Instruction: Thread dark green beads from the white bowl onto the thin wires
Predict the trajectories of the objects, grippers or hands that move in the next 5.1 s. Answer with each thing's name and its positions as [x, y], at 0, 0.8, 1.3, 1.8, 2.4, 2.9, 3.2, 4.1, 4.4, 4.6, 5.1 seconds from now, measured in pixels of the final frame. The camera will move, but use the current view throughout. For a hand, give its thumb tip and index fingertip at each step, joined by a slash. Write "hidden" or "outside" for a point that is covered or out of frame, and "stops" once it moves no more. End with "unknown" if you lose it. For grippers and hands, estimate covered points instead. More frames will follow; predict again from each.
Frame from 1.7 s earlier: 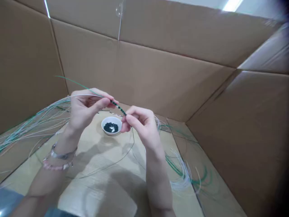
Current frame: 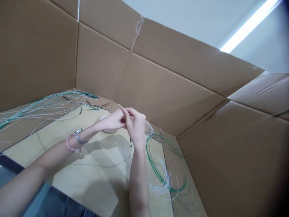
green and white wire pair with beads: [131, 141] [138, 175] [137, 153] [133, 132] [134, 105] [138, 104] [138, 103] [138, 102] [138, 103] [138, 103] [138, 100]
dark green bead: hidden hidden hidden hidden [129, 98] [131, 100] [131, 96] [132, 98] [132, 97] [133, 97] [136, 100]
left hand: [126, 124]/[128, 126] [115, 127]/[115, 124] unknown
right hand: [124, 110]/[121, 111] [140, 129]/[132, 131] [133, 114]/[127, 118] [131, 102]/[127, 106] [137, 105]/[136, 106] [142, 104]/[139, 105] [141, 105]/[139, 105] [140, 103]/[139, 104] [140, 105]/[140, 104] [139, 104]/[138, 105] [137, 104]/[138, 102]

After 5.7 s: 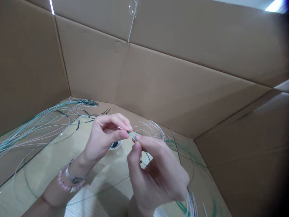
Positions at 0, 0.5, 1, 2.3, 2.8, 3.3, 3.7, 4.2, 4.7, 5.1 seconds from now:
green and white wire pair with beads: [135, 137] [136, 139] [137, 142] [133, 160] [135, 166] [135, 170] [131, 164] [141, 160] [142, 162] [142, 163]
dark green bead: hidden hidden hidden hidden hidden hidden [124, 126] [127, 132] [129, 135] [124, 138]
left hand: [131, 132]/[127, 130] [131, 133]/[129, 132] [130, 131]/[134, 133] unknown
right hand: [137, 142]/[134, 143] [139, 141]/[135, 145] [133, 138]/[132, 136] [140, 128]/[137, 131] [138, 129]/[136, 133] [134, 130]/[130, 132] [136, 139]/[137, 134] [134, 142]/[134, 141] [133, 142]/[133, 142] [130, 142]/[127, 143]

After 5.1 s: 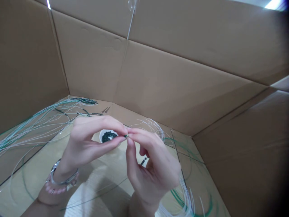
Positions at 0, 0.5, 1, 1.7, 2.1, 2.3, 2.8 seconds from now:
green and white wire pair with beads: [144, 161] [142, 156] [143, 157] [148, 157] [137, 160] [134, 165] [123, 145]
left hand: [123, 135]/[128, 134] [125, 132]/[126, 130] [125, 132]/[130, 131] [123, 132]/[131, 138] [126, 134]/[127, 131] [126, 131]/[127, 129] [116, 127]/[115, 128]
right hand: [131, 140]/[128, 141] [132, 139]/[130, 138] [133, 137]/[130, 139] [135, 137]/[129, 141] [132, 137]/[128, 137] [130, 136]/[128, 135] [128, 138]/[134, 117]

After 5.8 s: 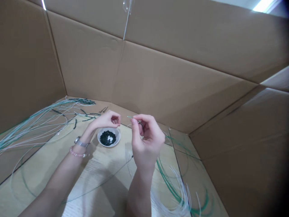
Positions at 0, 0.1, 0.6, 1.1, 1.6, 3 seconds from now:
green and white wire pair with beads: [132, 156] [132, 156] [138, 141] [133, 139] [124, 156] [132, 141]
left hand: [123, 124]/[120, 124] [124, 121]/[120, 120] [120, 124]/[120, 123] [117, 122]/[118, 124] [116, 117]/[118, 120] [114, 129]/[111, 124]
right hand: [134, 120]/[133, 121] [133, 121]/[131, 121] [129, 127]/[127, 133] [121, 128]/[121, 124] [121, 127]/[120, 125] [125, 134]/[143, 132]

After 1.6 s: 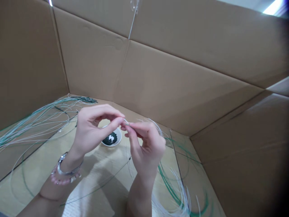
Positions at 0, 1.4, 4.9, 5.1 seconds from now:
green and white wire pair with beads: [130, 158] [141, 144] [141, 150] [144, 150]
left hand: [122, 118]/[124, 121] [123, 131]/[120, 125] [131, 144]/[129, 136] [130, 136]/[134, 134]
right hand: [127, 128]/[126, 126] [132, 136]/[153, 135] unknown

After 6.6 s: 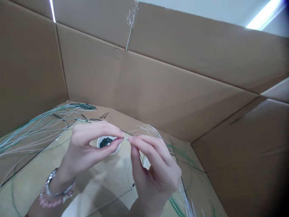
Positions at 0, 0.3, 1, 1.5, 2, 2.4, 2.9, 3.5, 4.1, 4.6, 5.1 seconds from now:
green and white wire pair with beads: [143, 159] [137, 158] [120, 155] [111, 149] [182, 166] [196, 176] [199, 183] [182, 175] [172, 168] [166, 167] [162, 173]
left hand: [119, 140]/[125, 139] [120, 140]/[123, 139] [109, 117]/[110, 119] [105, 114]/[107, 107] [139, 187]/[141, 183] [152, 174]/[143, 187] [146, 165]/[140, 180] [141, 159]/[121, 164] [146, 161]/[146, 170] [146, 165]/[148, 162] [139, 164]/[136, 168]
right hand: [137, 143]/[129, 143] [132, 143]/[125, 145] [122, 138]/[121, 138] [119, 125]/[111, 128] [230, 162]/[218, 146] [256, 180]/[249, 163] outside/[281, 188] [270, 193]/[255, 172] [249, 182]/[231, 159] [239, 176]/[217, 152] [231, 176]/[214, 155]

